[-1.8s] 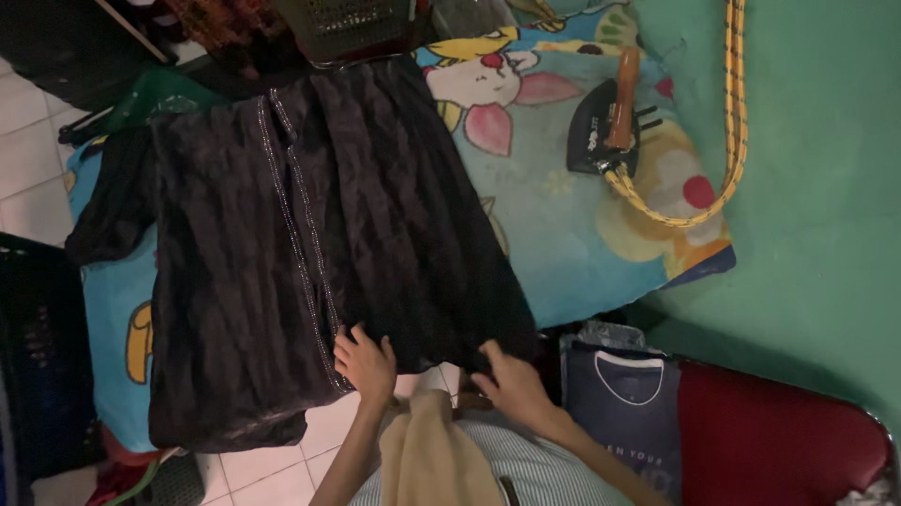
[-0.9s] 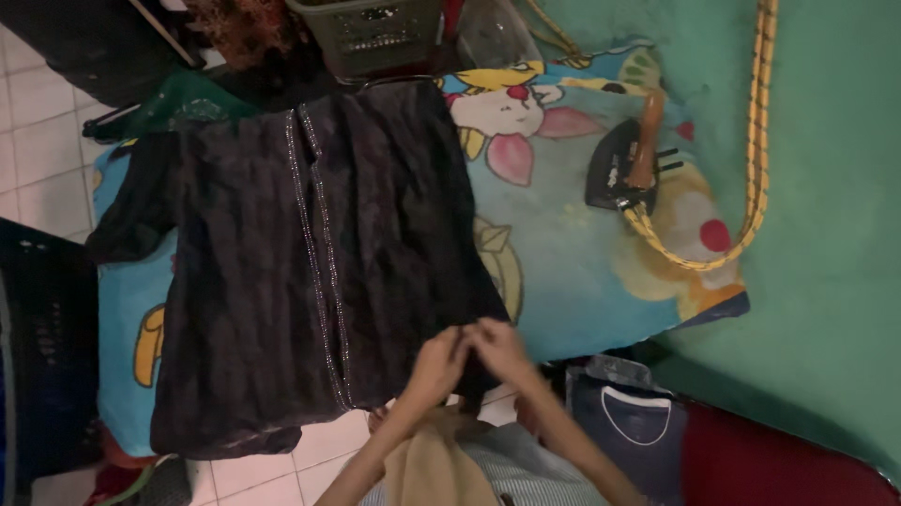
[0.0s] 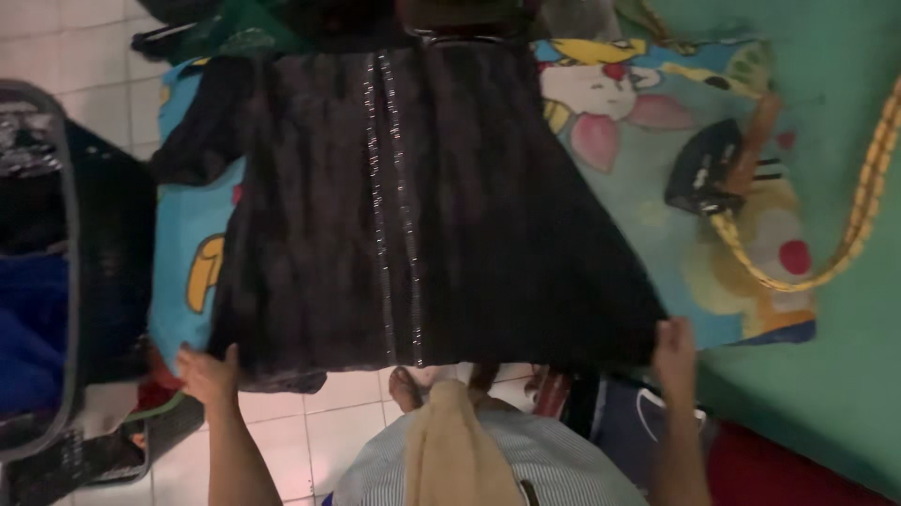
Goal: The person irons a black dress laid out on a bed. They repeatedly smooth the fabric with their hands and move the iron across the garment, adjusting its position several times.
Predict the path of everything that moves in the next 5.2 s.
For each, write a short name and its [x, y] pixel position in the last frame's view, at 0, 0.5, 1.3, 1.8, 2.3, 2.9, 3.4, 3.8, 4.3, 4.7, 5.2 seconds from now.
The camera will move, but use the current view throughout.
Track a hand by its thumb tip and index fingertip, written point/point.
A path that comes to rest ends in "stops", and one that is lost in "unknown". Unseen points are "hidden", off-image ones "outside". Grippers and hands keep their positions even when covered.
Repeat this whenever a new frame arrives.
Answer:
black dress with sparkly trim: [408, 218] [404, 214] [374, 230] [372, 235] [391, 238] [382, 236] [334, 220] [320, 238] [344, 215] [286, 224] [307, 209]
iron with wooden handle: [718, 164] [718, 164] [718, 164] [718, 164] [718, 164] [699, 164] [364, 159] [301, 183] [474, 155] [318, 183] [338, 220]
left hand: [237, 341]/[180, 342] [203, 367]/[195, 366] [158, 353]/[156, 359] [233, 333]/[223, 315] [159, 301]/[76, 298] [235, 288]/[202, 280] [225, 183]/[206, 168] [205, 167]/[185, 158] [215, 241]/[187, 228] [127, 186]/[113, 185] [144, 216]/[100, 205]
right hand: [663, 320]/[666, 323] [691, 306]/[724, 301] [382, 333]/[388, 337] [400, 338]/[425, 318] [643, 214]/[672, 191] [718, 116]/[701, 140] [331, 112]/[338, 136] [259, 140]/[281, 162] [455, 104]/[449, 137] [280, 147]/[298, 170] [298, 187]/[323, 204]

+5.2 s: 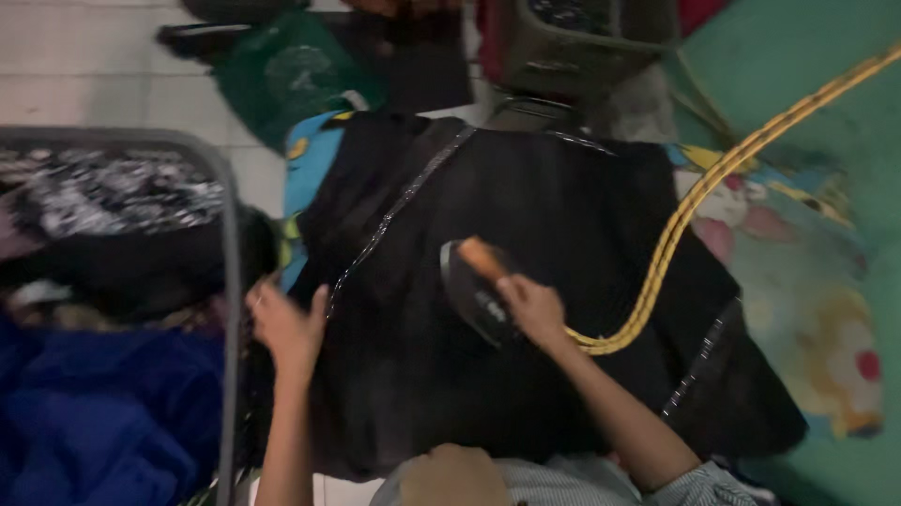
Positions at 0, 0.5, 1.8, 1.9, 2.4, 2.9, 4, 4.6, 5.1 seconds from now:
black dress with sparkly trim: [507, 302] [498, 291] [520, 290] [520, 290] [520, 290] [520, 290] [520, 290] [520, 290] [532, 290]
iron with wooden handle: [483, 290] [612, 300] [606, 332] [573, 303] [586, 202] [587, 273] [549, 217] [589, 365] [538, 407]
left hand: [324, 291]/[272, 275] [351, 357]/[314, 350] [486, 309]/[471, 280] [489, 274]/[476, 241] [471, 249]/[447, 216] [457, 242]/[444, 222] [352, 240]/[330, 223] [347, 243]/[321, 216] [309, 390]/[269, 402]
right hand: [501, 278]/[505, 289] [650, 295]/[633, 314] [646, 327]/[637, 334] [611, 298]/[609, 301] [617, 176]/[613, 191] [618, 248]/[613, 267] [575, 195]/[575, 213] [621, 369]/[615, 374] [548, 415]/[552, 408]

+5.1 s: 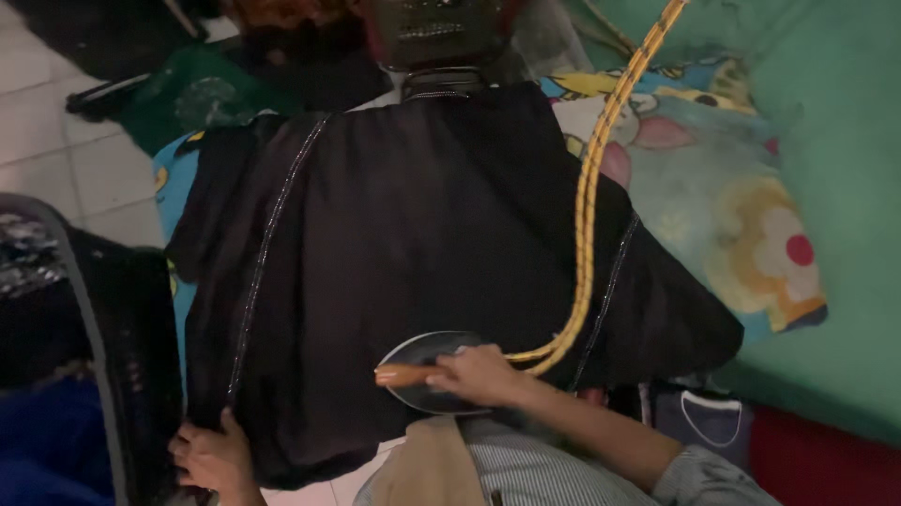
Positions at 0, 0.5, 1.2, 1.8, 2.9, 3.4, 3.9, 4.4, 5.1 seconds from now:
black dress with sparkly trim: [422, 260] [463, 270] [457, 271] [458, 286] [435, 295] [443, 287] [448, 266] [427, 266] [416, 259]
iron with wooden handle: [434, 372] [683, 221] [746, 191] stops
left hand: [226, 412]/[184, 432] [230, 468]/[229, 470] [425, 400]/[401, 395] [465, 442]/[458, 436] [241, 486]/[235, 488] [244, 448]/[223, 445] [282, 234]/[265, 234] [267, 250]/[241, 245] [536, 135]/[549, 126]
right hand: [430, 377]/[446, 370] [721, 205]/[712, 225] [709, 215]/[742, 211] [572, 432]/[566, 413] [444, 395]/[452, 376] [469, 396]/[474, 362] [599, 212]/[609, 205] [610, 196]/[620, 192] [601, 312]/[613, 284]

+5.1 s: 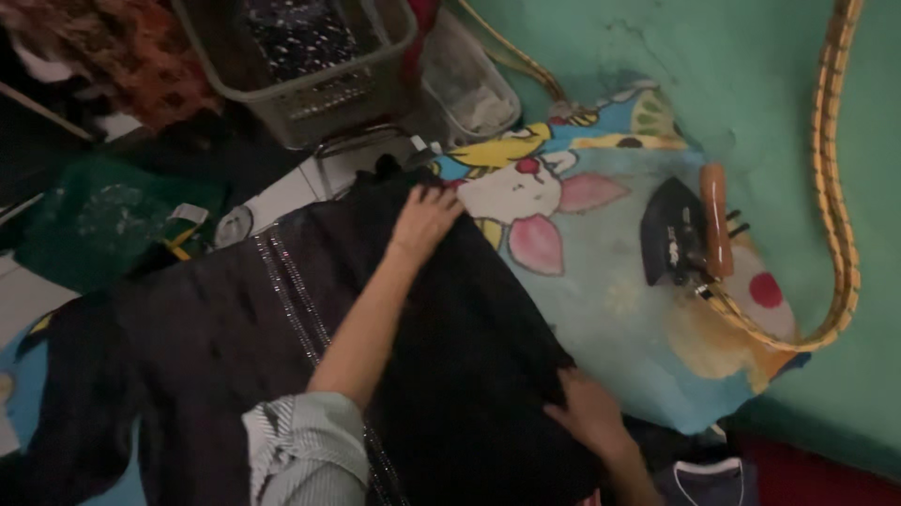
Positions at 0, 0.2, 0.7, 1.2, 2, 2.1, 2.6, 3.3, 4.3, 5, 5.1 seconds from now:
black dress with sparkly trim: [338, 372] [361, 361] [375, 347] [392, 339] [394, 351] [412, 361] [410, 368] [414, 360] [419, 339] [391, 355] [400, 352]
left hand: [446, 216]/[459, 202] [438, 202]/[448, 194] [453, 185]/[461, 162] [441, 158]/[453, 150] [240, 480]/[216, 472] outside outside outside [171, 289]/[180, 294] outside outside
right hand: [547, 405]/[558, 367] [645, 415]/[647, 404] [698, 406]/[702, 398] [734, 408]/[737, 414] [538, 372]/[547, 358] [472, 416]/[478, 407] outside outside/[460, 498] outside outside/[455, 495] outside/[445, 500]

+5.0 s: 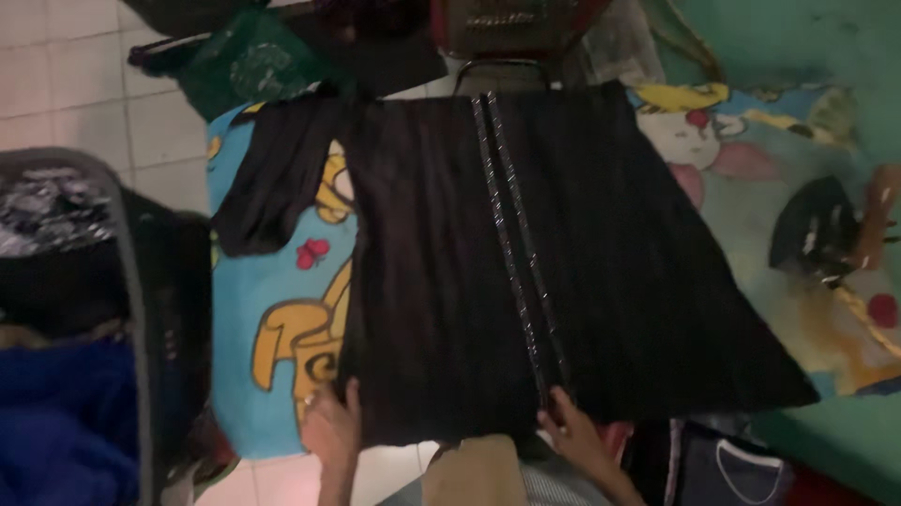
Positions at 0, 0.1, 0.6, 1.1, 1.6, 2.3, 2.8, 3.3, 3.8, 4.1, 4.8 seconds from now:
black dress with sparkly trim: [514, 267] [525, 265] [534, 260] [530, 252] [540, 248] [520, 259] [514, 265] [495, 255] [489, 253] [471, 238] [501, 250]
left hand: [349, 373]/[326, 378] [344, 395]/[325, 394] [331, 409]/[322, 413] [340, 415]/[331, 414] [338, 431]/[327, 431] [326, 436]/[309, 426] [504, 410]/[498, 381] [602, 433]/[628, 398] [599, 442]/[617, 397] [644, 391]/[646, 355] [686, 198]/[699, 190]
right hand: [541, 410]/[551, 392] [539, 408]/[545, 391] [533, 409]/[547, 392] [540, 409]/[544, 397] [552, 396]/[557, 390] [558, 405]/[563, 397] [581, 420]/[585, 413] [793, 378]/[819, 366] [815, 387]/[823, 382] [833, 393]/[832, 388] [847, 401]/[853, 406]

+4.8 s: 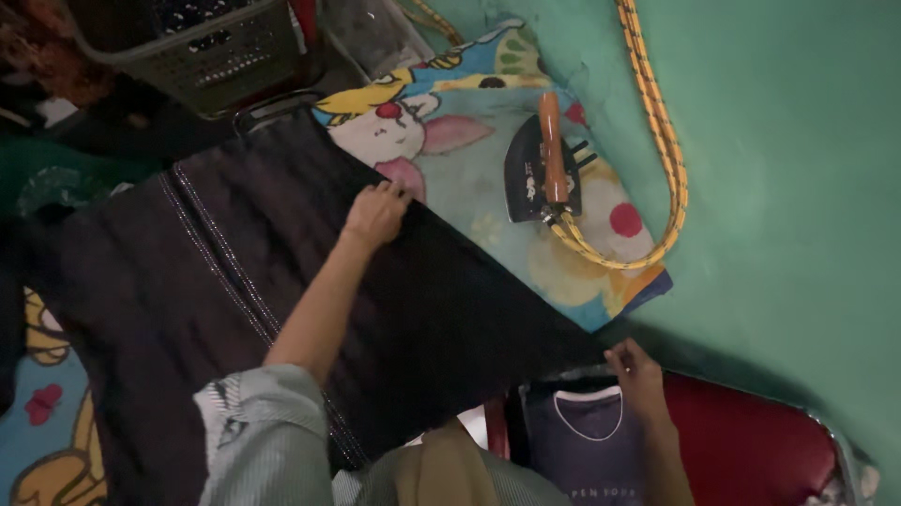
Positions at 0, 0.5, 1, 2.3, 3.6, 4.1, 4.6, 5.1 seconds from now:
black dress with sparkly trim: [268, 309] [264, 300] [270, 320] [289, 312] [211, 307] [187, 314] [193, 323] [193, 323]
iron with wooden handle: [541, 167] [541, 167] [541, 167] [541, 167] [259, 359] [170, 379] [198, 371] [135, 286]
left hand: [396, 211]/[408, 198] [392, 197]/[402, 188] [412, 303]/[395, 268] [362, 177]/[362, 157] [83, 443]/[80, 447] [101, 492]/[88, 488] outside outside
right hand: [609, 352]/[617, 354] [621, 354]/[626, 353] [573, 330]/[592, 313] [567, 311]/[585, 298] [151, 391]/[177, 384] [44, 418]/[74, 429] [72, 410]/[101, 421] outside/[35, 322]

